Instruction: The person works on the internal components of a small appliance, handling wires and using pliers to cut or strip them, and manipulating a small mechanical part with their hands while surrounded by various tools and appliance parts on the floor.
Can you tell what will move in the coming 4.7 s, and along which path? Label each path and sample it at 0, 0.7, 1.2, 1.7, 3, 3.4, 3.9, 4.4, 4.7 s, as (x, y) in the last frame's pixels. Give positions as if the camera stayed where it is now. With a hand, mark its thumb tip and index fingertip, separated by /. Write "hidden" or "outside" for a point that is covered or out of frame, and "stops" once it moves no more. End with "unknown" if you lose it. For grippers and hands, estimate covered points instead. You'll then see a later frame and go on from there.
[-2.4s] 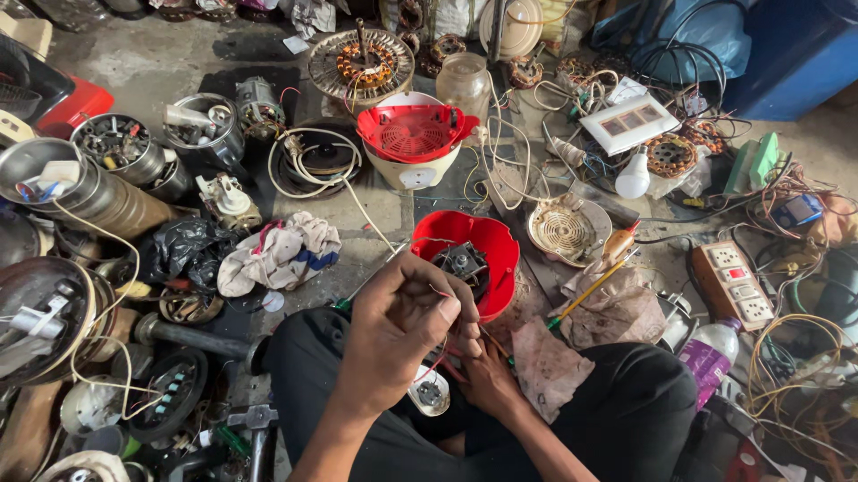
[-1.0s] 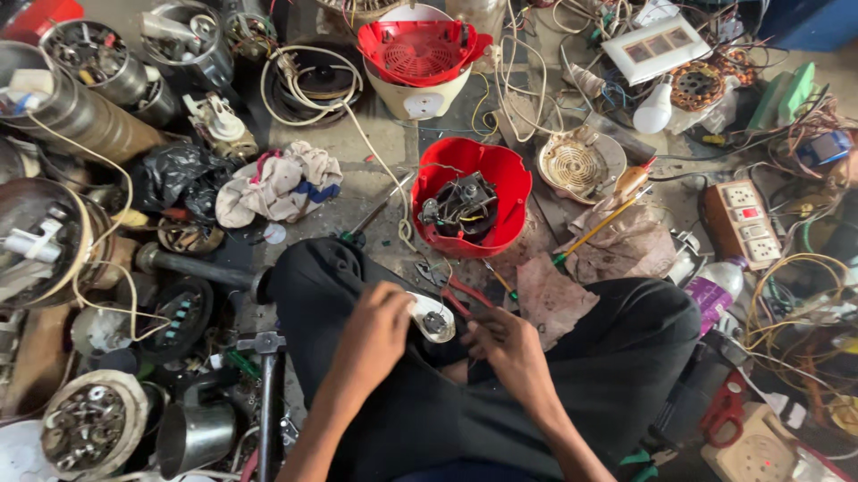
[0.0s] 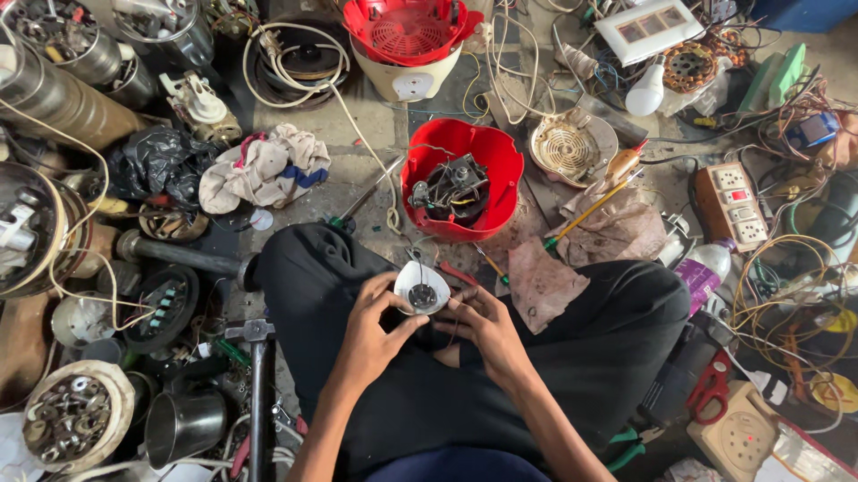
white rotary switch plate: (421, 289) (410, 290) (413, 295) (406, 320) (375, 323) (375, 324) (374, 323) stops
left hand: (423, 319)/(405, 308) (430, 331)/(387, 278) (425, 336)/(393, 288) (421, 357)/(400, 309) (392, 344)/(360, 327) (392, 346)/(360, 327) (393, 344)/(361, 328) (373, 353)/(361, 325) (365, 334)/(362, 317)
right hand: (454, 300)/(451, 303) (450, 306)/(449, 310) (448, 305)/(449, 308) (441, 297)/(440, 298) (397, 331)/(404, 332) (397, 331)/(404, 334) (394, 334)/(402, 336) (389, 332)/(396, 327) (385, 334)/(391, 332)

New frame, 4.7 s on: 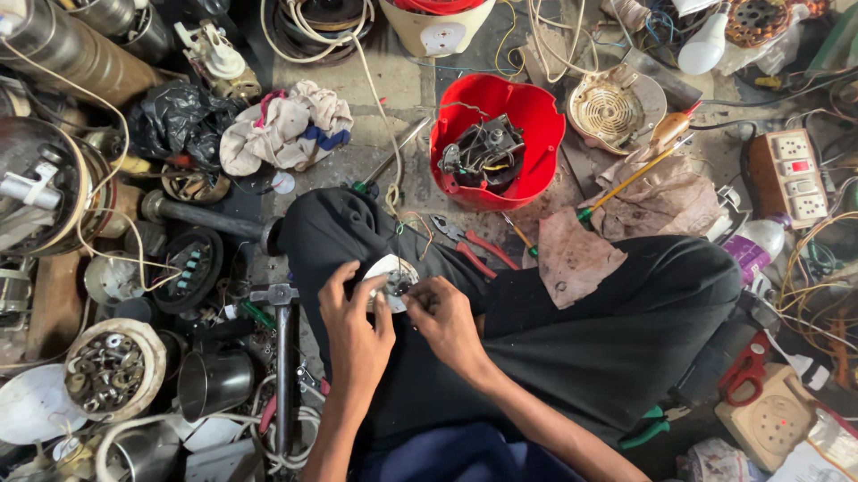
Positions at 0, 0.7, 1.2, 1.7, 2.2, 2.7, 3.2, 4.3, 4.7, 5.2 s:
right hand: (406, 300)/(412, 298) (404, 302)/(411, 295) (401, 299)/(409, 291) (400, 302)/(406, 294) (397, 305)/(401, 305) (405, 309)/(399, 304) (397, 304)/(398, 291) (403, 300)/(400, 288) (421, 283)/(422, 266) (409, 290)/(403, 271)

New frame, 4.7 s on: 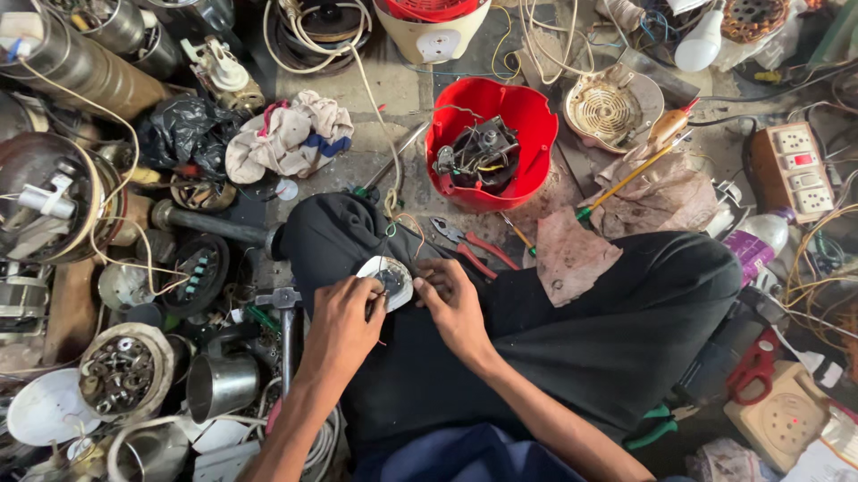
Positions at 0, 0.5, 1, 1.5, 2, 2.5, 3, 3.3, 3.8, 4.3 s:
white rotary switch plate: (386, 281) (393, 283) (393, 274) (390, 284) (388, 291) (392, 291) (386, 292) (384, 291) (382, 294) (366, 245)
short red wire: (379, 337) (385, 341) (387, 324) (364, 305) (366, 310) (367, 315) (369, 321) (370, 319) (373, 316) (376, 313)
left hand: (384, 301)/(378, 293) (386, 299)/(381, 294) (375, 290)/(366, 285) (371, 294)/(374, 307) (376, 306)/(360, 303) (375, 303)/(366, 296) (372, 298)/(375, 310) (384, 311)/(370, 304) (377, 304)/(368, 302) (372, 318)/(376, 321)
right hand: (418, 282)/(419, 266) (406, 290)/(401, 272) (396, 292)/(399, 252) (392, 297)/(388, 261) (392, 299)/(388, 264) (394, 297)/(388, 264) (395, 295)/(387, 267) (395, 294)/(388, 264) (393, 290)/(389, 261) (409, 269)/(400, 266)

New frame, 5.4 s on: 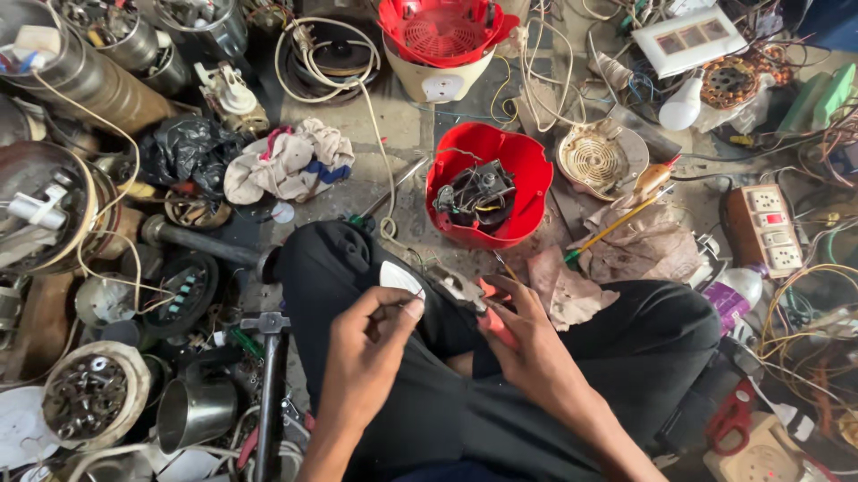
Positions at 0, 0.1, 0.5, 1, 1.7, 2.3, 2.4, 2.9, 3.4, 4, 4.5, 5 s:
red-handled pliers: (480, 308) (480, 315) (475, 318) (476, 335) (450, 341) (473, 303) (476, 284) (471, 311) (472, 319) (485, 328) (474, 338) (509, 325)
short red wire: (414, 299) (423, 303) hidden hidden hidden (429, 286) (412, 328) hidden hidden hidden hidden (446, 281)
left hand: (419, 308)/(420, 311) (431, 311)/(427, 310) (434, 320)/(431, 316) (434, 337)/(437, 332) (408, 301)/(427, 302) (410, 289)/(427, 285) (409, 290)/(424, 279) (404, 285)/(412, 289) (434, 312)/(424, 316) (446, 312)/(454, 325) (413, 290)/(433, 293) (437, 283)/(457, 259)
right hand: (480, 330)/(476, 301) (473, 338)/(470, 300) (474, 345)/(470, 314) (474, 358)/(475, 330) (441, 349)/(429, 385) (470, 327)/(480, 304) (479, 305)/(489, 290) (465, 338)/(458, 307) (473, 350)/(471, 325) (469, 360)/(494, 355) (453, 338)/(445, 357) (491, 322)/(484, 340)

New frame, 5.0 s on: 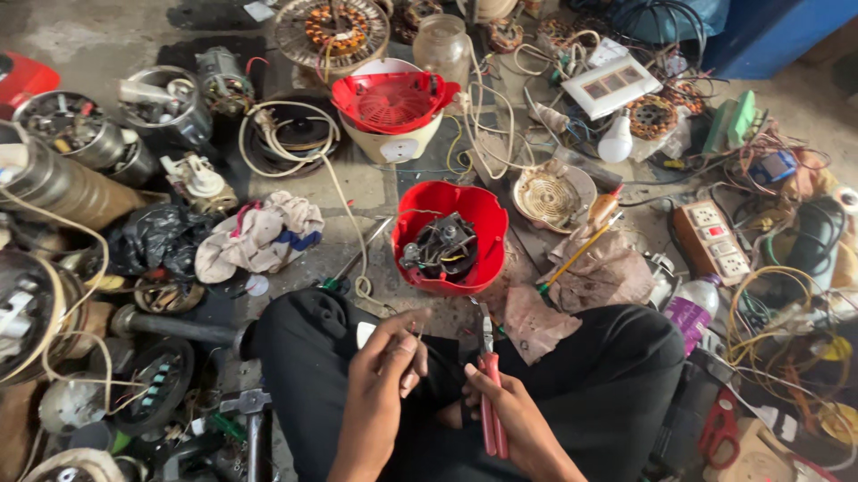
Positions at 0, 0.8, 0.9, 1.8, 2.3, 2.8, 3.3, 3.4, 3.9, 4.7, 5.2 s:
red-handled pliers: (489, 368) (475, 358) (475, 359) (482, 377) (452, 394) (484, 397) (476, 315) (474, 311) (454, 318) stops
short red wire: (420, 336) hidden hidden hidden hidden hidden (426, 358) (423, 355) (419, 357) (415, 353) (419, 343)
left hand: (411, 339)/(427, 313) (438, 340)/(439, 336) (442, 344)/(441, 342) (443, 371)/(445, 374) (415, 368)/(427, 366) (434, 354)/(450, 353) (416, 333)/(422, 310) (411, 329)/(419, 314) (404, 328)/(408, 321) (418, 331)/(406, 339) (261, 275)/(252, 284)
right hand: (471, 368)/(468, 387) (460, 390)/(466, 362) (459, 389)/(471, 369) (468, 404)/(478, 392) (443, 411)/(430, 411) (464, 417)/(469, 434) (460, 341)/(467, 325) (458, 332)/(461, 318) (434, 346)/(418, 343) (421, 370)/(412, 362) (422, 355)/(441, 352)

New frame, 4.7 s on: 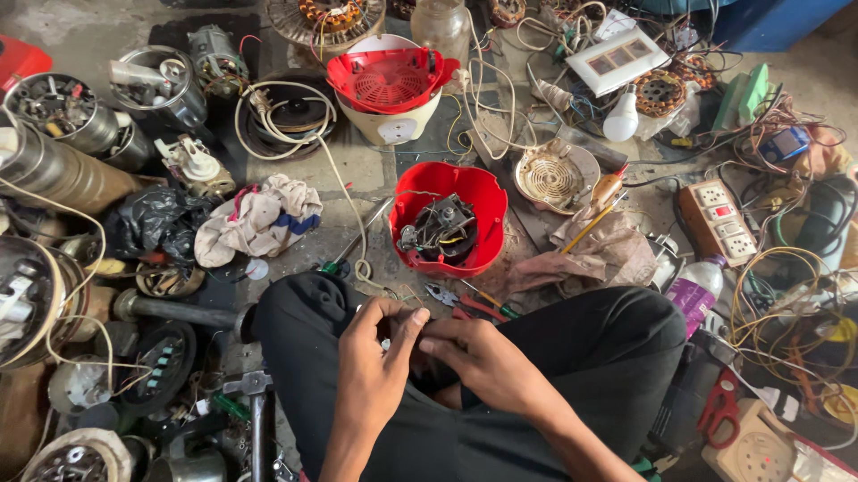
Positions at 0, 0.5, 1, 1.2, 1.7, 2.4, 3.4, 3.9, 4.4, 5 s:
red-handled pliers: (460, 304) (460, 304) (460, 304) (460, 304) (460, 304) (458, 298) (436, 342) (440, 337) (442, 340) (438, 353)
short red wire: (421, 335) (425, 325) (420, 334) (418, 337) (413, 346) (409, 356) (400, 313) hidden hidden hidden
left hand: (424, 313)/(411, 320) (265, 254)/(256, 263) (397, 363)/(410, 343) (385, 354)/(388, 341) (403, 354)/(404, 345) (389, 331)/(395, 327) (393, 318)/(397, 317) (405, 337)/(399, 327) (408, 340)/(404, 339) (374, 316)/(396, 315)
right hand: (426, 352)/(418, 344) (427, 337)/(447, 335) (429, 359)/(431, 349) (435, 358)/(429, 351) (465, 334)/(464, 313) (483, 319)/(469, 297) (440, 385)/(419, 345) (453, 366)/(449, 343) (451, 369)/(451, 348) (429, 370)/(426, 382)

